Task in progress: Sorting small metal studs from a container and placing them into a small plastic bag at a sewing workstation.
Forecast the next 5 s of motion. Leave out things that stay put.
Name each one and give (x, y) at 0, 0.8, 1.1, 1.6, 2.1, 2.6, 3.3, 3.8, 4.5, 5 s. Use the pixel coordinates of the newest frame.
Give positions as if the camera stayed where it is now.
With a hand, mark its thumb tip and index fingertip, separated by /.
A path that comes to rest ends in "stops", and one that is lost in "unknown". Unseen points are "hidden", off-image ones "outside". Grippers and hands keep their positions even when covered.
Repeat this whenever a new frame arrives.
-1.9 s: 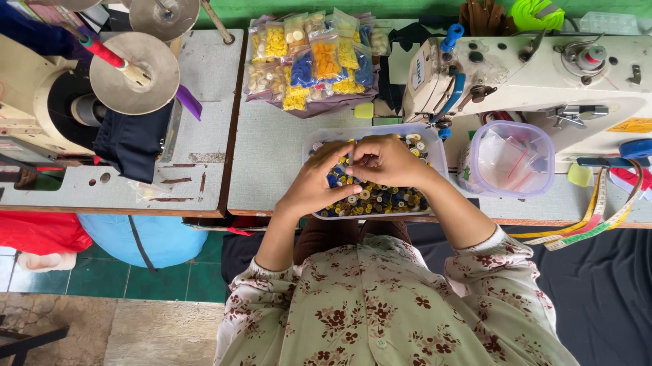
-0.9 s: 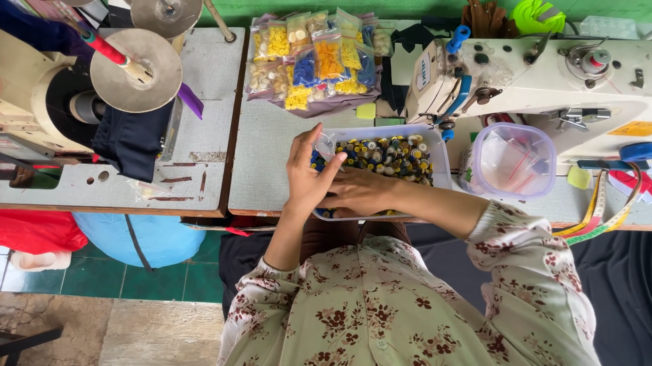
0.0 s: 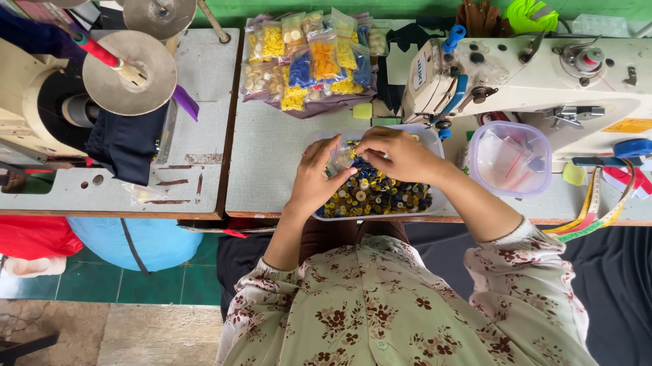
small clear plastic bag: (341, 156) (343, 167) (335, 157) (335, 160) (336, 161) (335, 160) (318, 150) (323, 150) (316, 149) (316, 149)
left hand: (354, 168)/(339, 135) (353, 174)/(343, 144) (341, 164)/(333, 140) (342, 167)/(334, 140) (341, 168)/(336, 142) (341, 165)/(336, 141) (331, 152)/(311, 127) (335, 155)/(317, 130) (329, 151)/(312, 129) (329, 152)/(312, 131)
right hand: (365, 154)/(355, 154) (352, 158)/(341, 156) (359, 142)/(351, 142) (372, 180)/(371, 183) (365, 181)/(363, 179) (348, 157)/(340, 160) (323, 195)/(320, 189) (339, 138)/(337, 133) (328, 184)/(325, 176) (327, 177)/(324, 163)

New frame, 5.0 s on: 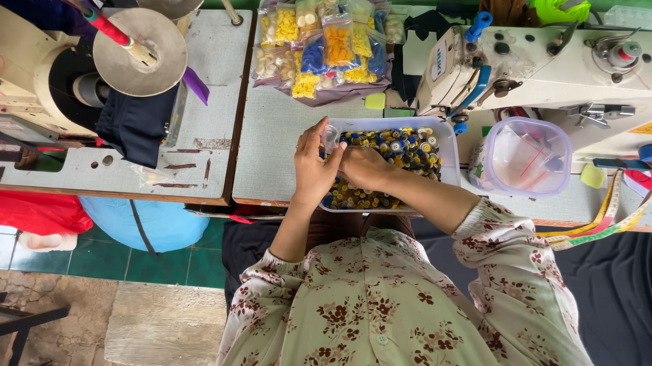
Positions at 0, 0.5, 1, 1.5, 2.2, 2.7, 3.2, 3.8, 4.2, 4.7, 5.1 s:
right hand: (338, 168)/(335, 154) (337, 169)/(335, 154) (335, 168)/(335, 145) (339, 180)/(351, 185) (339, 180)/(338, 184) (341, 184)/(339, 184) (350, 140)/(343, 141) (343, 189)/(349, 191) (339, 189)/(337, 189) (344, 177)/(344, 178) (351, 177)/(351, 180)

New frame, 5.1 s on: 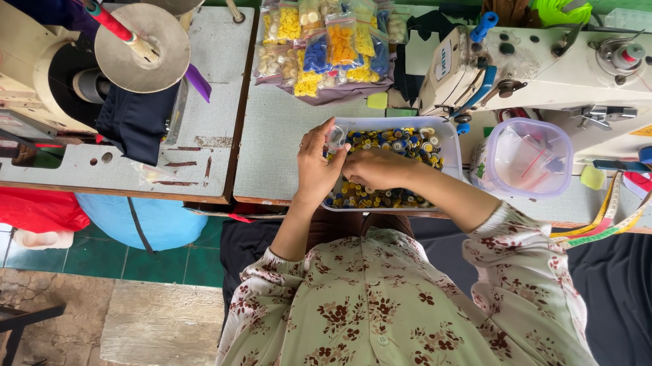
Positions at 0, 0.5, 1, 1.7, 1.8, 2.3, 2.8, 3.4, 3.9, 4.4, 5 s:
right hand: (352, 177)/(352, 180) (346, 129)/(336, 130) (347, 189)/(342, 189) (356, 179)/(357, 188) (358, 162)/(353, 172) (350, 164)/(345, 164) (364, 147)/(356, 149) (353, 185)/(350, 188) (359, 180)/(358, 184) (364, 168)/(358, 171) (395, 141)/(387, 141)

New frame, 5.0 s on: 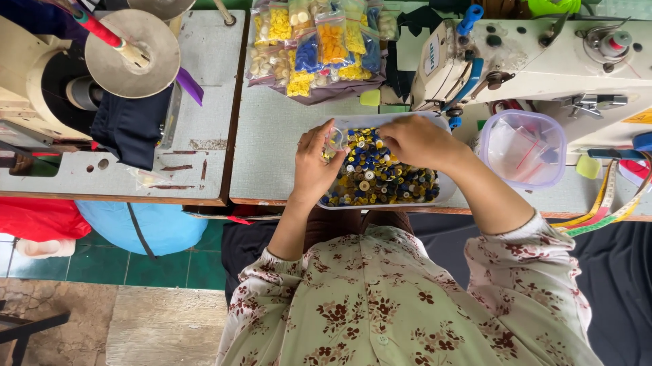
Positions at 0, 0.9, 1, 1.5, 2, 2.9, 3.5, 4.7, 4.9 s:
right hand: (389, 139)/(381, 139) (353, 157)/(348, 160) (355, 157)/(347, 160) (345, 131)/(340, 129) (361, 175)/(350, 178) (355, 174)/(352, 177) (357, 142)/(344, 147) (353, 160)/(354, 167) (341, 160)/(339, 163)

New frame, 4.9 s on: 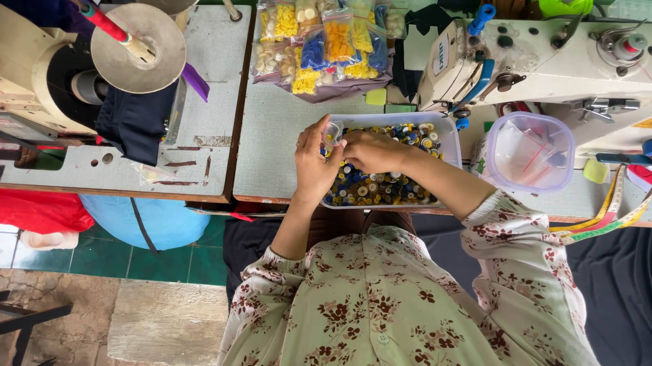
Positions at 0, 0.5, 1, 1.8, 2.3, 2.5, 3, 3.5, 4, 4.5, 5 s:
left hand: (341, 140)/(326, 117) (342, 141)/(328, 117) (341, 141)/(328, 117) (342, 141)/(328, 117) (342, 141)/(329, 117) (342, 140)/(330, 116) (334, 142)/(326, 115) (342, 140)/(324, 117) (352, 144)/(336, 117) (355, 145)/(338, 119) (350, 143)/(335, 120)
right hand: (346, 159)/(344, 162) (354, 140)/(349, 137) (356, 141)/(348, 145) (343, 175)/(340, 176) (354, 148)/(350, 151) (342, 129)/(338, 131) (345, 153)/(346, 161) (339, 179)/(337, 178) (354, 130)/(350, 136) (405, 149)/(399, 131) (398, 176)/(378, 186)

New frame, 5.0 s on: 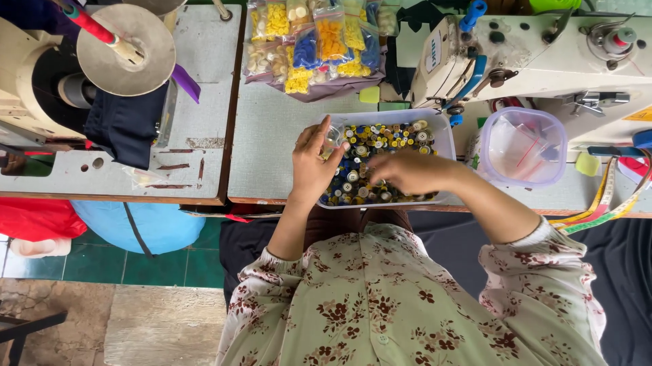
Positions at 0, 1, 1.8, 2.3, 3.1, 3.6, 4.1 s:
right hand: (393, 174)/(373, 185) (384, 172)/(380, 171) (388, 161)/(386, 159) (352, 135)/(351, 137) (357, 139)/(355, 139) (396, 160)/(393, 160) (395, 161)/(392, 157)

